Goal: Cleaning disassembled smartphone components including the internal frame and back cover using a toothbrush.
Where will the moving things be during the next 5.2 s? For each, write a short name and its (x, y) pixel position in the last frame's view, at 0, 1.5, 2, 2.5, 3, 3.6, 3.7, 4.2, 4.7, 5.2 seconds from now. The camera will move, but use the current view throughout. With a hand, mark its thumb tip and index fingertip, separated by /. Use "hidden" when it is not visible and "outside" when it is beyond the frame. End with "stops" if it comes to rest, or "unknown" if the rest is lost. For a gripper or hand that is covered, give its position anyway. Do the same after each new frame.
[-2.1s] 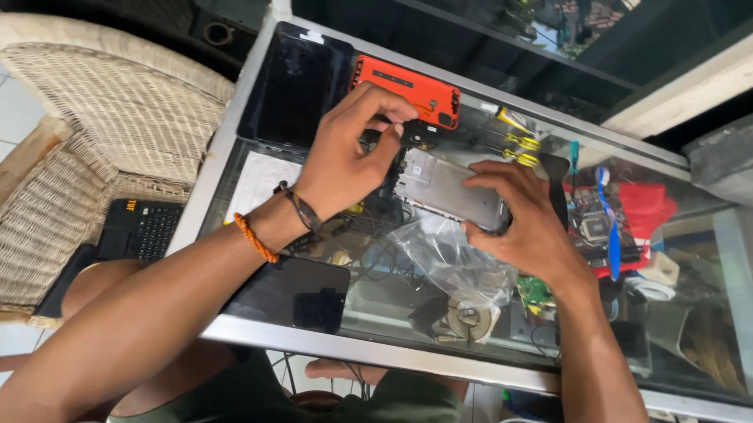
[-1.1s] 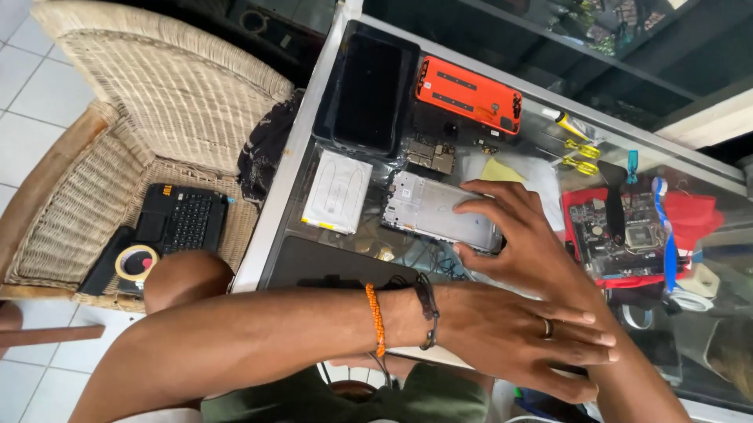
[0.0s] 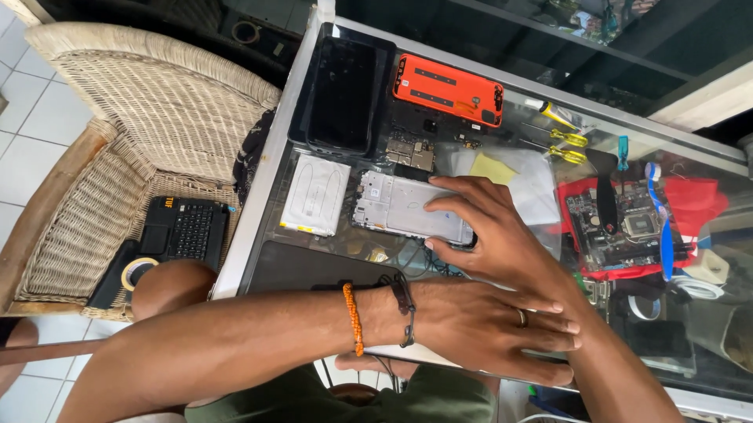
silver phone internal frame: (414, 208) (452, 224) (452, 224) (454, 216) (503, 166) (498, 140) (484, 142) (487, 140) (457, 131) (466, 141)
blue toothbrush: (662, 221) (662, 221) (662, 221) (662, 221) (662, 221) (662, 221) (662, 221) (667, 223) (581, 194) (526, 220)
left hand: (532, 357)/(562, 370) (489, 187)/(523, 195) (459, 248)/(502, 197) (437, 256)/(487, 191) (536, 187)/(595, 177) (559, 188)/(563, 106) (548, 173)/(559, 126) (455, 94)/(537, 117) (414, 88)/(503, 101) (421, 94)/(510, 104)
right hand: (430, 244)/(427, 213) (752, 183)/(744, 174) (732, 178)/(724, 167) (742, 173)/(730, 164) (550, 217)/(552, 204) (537, 225)/(523, 200) (527, 233)/(507, 213) (664, 221)/(680, 213) (586, 201)/(577, 180) (541, 224)/(536, 219)

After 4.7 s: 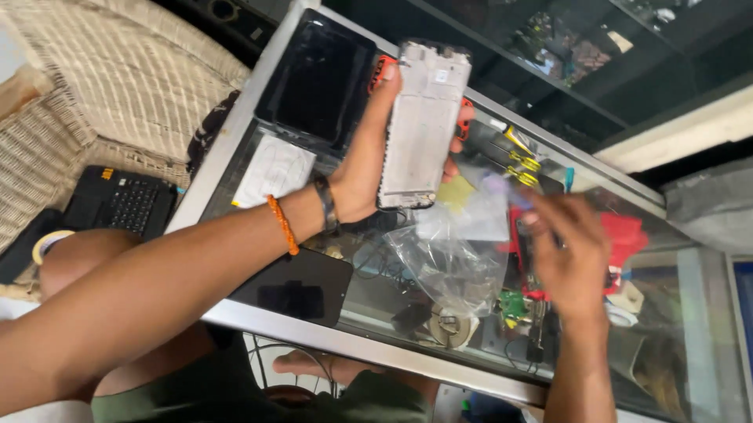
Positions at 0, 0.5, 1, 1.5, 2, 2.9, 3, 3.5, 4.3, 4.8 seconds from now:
silver phone internal frame: (424, 125) (431, 136) (432, 144) (438, 162) (459, 208) (452, 208) stops
blue toothbrush: (527, 207) (477, 227) (459, 232) (527, 202) (562, 189) (572, 191) (546, 198) (534, 195) (537, 196) (576, 192)
left hand: (387, 74)/(469, 105) (394, 82)/(475, 110) (393, 91)/(483, 140) (407, 101)/(484, 149) (442, 151)/(498, 202) (448, 153)/(496, 196) (449, 158)/(495, 209) (450, 153)/(498, 214) (449, 155)/(497, 195) (445, 147)/(498, 190)
right hand: (531, 213)/(525, 193) (490, 232)/(486, 226) (465, 234)/(464, 227) (531, 204)/(539, 202) (556, 194)/(565, 192) (565, 198)/(576, 188) (540, 202)/(559, 192) (531, 200)/(552, 188) (535, 201)/(552, 191) (575, 193)/(585, 191)

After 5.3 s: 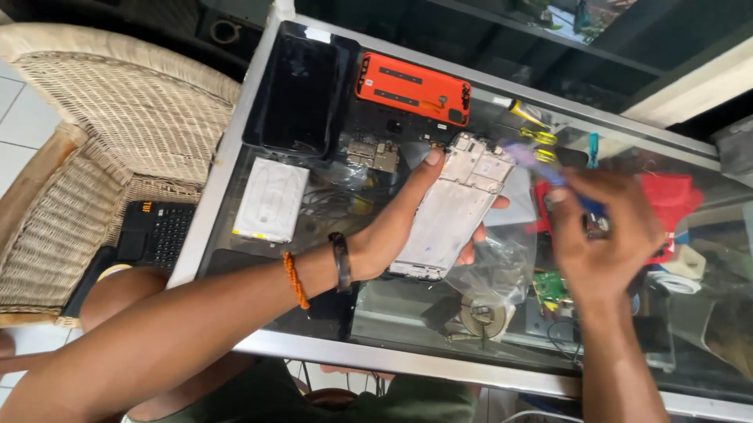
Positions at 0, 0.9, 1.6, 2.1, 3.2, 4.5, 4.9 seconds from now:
silver phone internal frame: (453, 207) (461, 204) (457, 202) (453, 203) (456, 202) (479, 177) (597, 146)
blue toothbrush: (555, 180) (586, 171) (534, 193) (577, 188) (596, 171) (511, 210) (632, 187)
left hand: (431, 152)/(503, 184) (433, 150)/(512, 176) (432, 147)/(509, 188) (425, 145)/(506, 177) (428, 145)/(507, 190) (488, 210)/(491, 143) (448, 140)/(456, 104)
right hand: (559, 182)/(569, 177) (588, 178)/(598, 174) (548, 198)/(552, 196) (581, 194)/(591, 185) (597, 183)/(607, 174) (469, 252)/(504, 187) (569, 202)/(598, 157)

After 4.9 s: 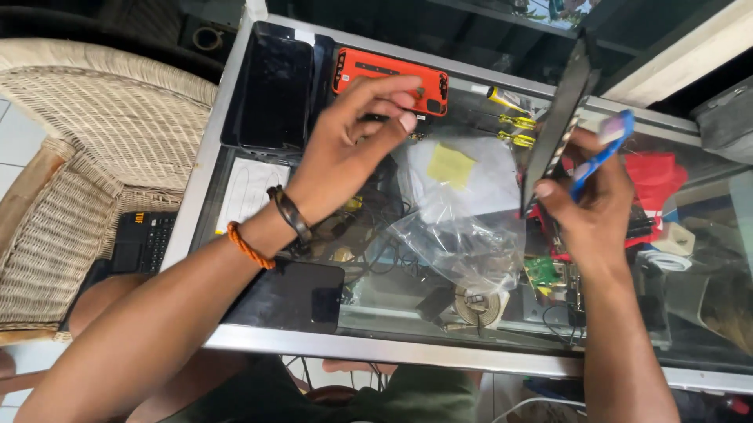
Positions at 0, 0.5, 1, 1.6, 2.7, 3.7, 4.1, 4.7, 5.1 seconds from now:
silver phone internal frame: (558, 123) (586, 121) (578, 121) (597, 120) (379, 72) (383, 81) stops
blue toothbrush: (595, 161) (622, 154) (609, 153) (625, 149) (393, 65) (477, 3) (707, 98) (638, 165) (588, 140)
orange phone back cover: (391, 78) (391, 78) (393, 85) (423, 25) (533, 343) (565, 315) (523, 175) (480, 204) (461, 208)
left hand: (412, 125)/(418, 89) (392, 100)/(416, 40) (366, 105)/(399, 48) (386, 73)/(403, 6) (486, 348)/(521, 336) (480, 296)/(525, 278) (458, 210)/(483, 151) (460, 179)/(487, 164) (451, 178)/(486, 153)
right hand: (537, 180)/(563, 134) (564, 167)/(592, 128) (556, 166)/(582, 128) (574, 161)/(598, 126) (401, 102)/(400, 64) (454, 35)/(447, 29) (682, 108)/(593, 129) (555, 164)/(543, 175) (603, 163)/(541, 158)

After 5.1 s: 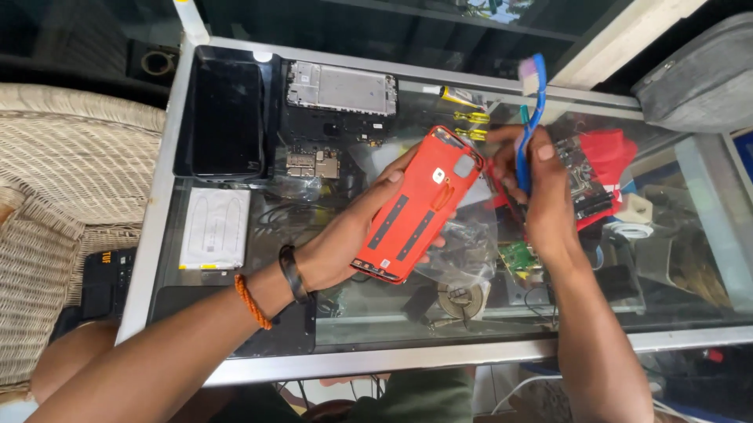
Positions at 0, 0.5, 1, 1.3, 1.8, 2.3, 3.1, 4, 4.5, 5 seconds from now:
blue toothbrush: (531, 123) (482, 136) (469, 142) (482, 137) (401, 218) (398, 218) (434, 212) (416, 213) (405, 219) (406, 221)
orange phone back cover: (418, 204) (394, 180) (392, 183) (387, 174) (375, 152) (357, 137) (363, 145) (362, 147) (364, 149) (368, 153)
left hand: (400, 177)/(437, 147) (372, 157)/(399, 119) (374, 161)/(397, 123) (367, 149)/(393, 113) (337, 125)/(384, 100) (309, 117)/(364, 87) (315, 126)/(392, 118) (316, 127)/(391, 115) (321, 128)/(392, 122) (322, 132)/(398, 133)
right hand: (545, 144)/(492, 145) (491, 143)/(493, 128) (474, 148)/(476, 133) (487, 143)/(489, 131) (418, 223)/(426, 215) (412, 234)/(416, 222) (440, 213)/(449, 212) (426, 217)/(426, 210) (418, 220)/(421, 218) (419, 223)/(421, 222)

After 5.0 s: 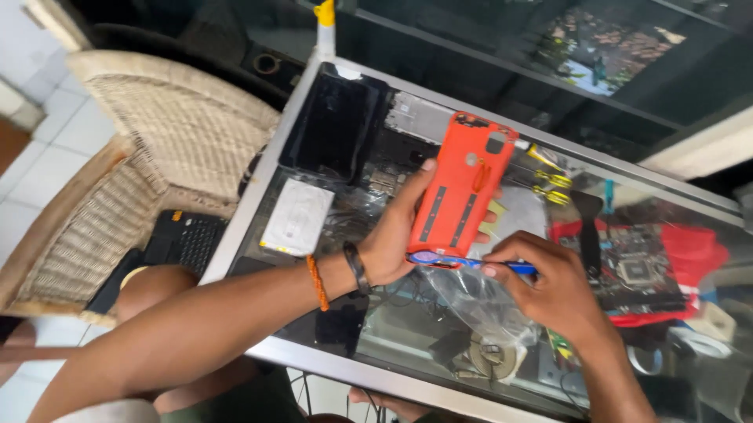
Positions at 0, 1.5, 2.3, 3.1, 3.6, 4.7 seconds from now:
blue toothbrush: (473, 262) (482, 264) (489, 267) (476, 269) (480, 263) (542, 221)
right hand: (487, 267)/(487, 267) (496, 270)/(497, 266) (502, 270)/(500, 265) (491, 279)/(489, 270) (500, 268)/(495, 270) (556, 225)/(562, 219)

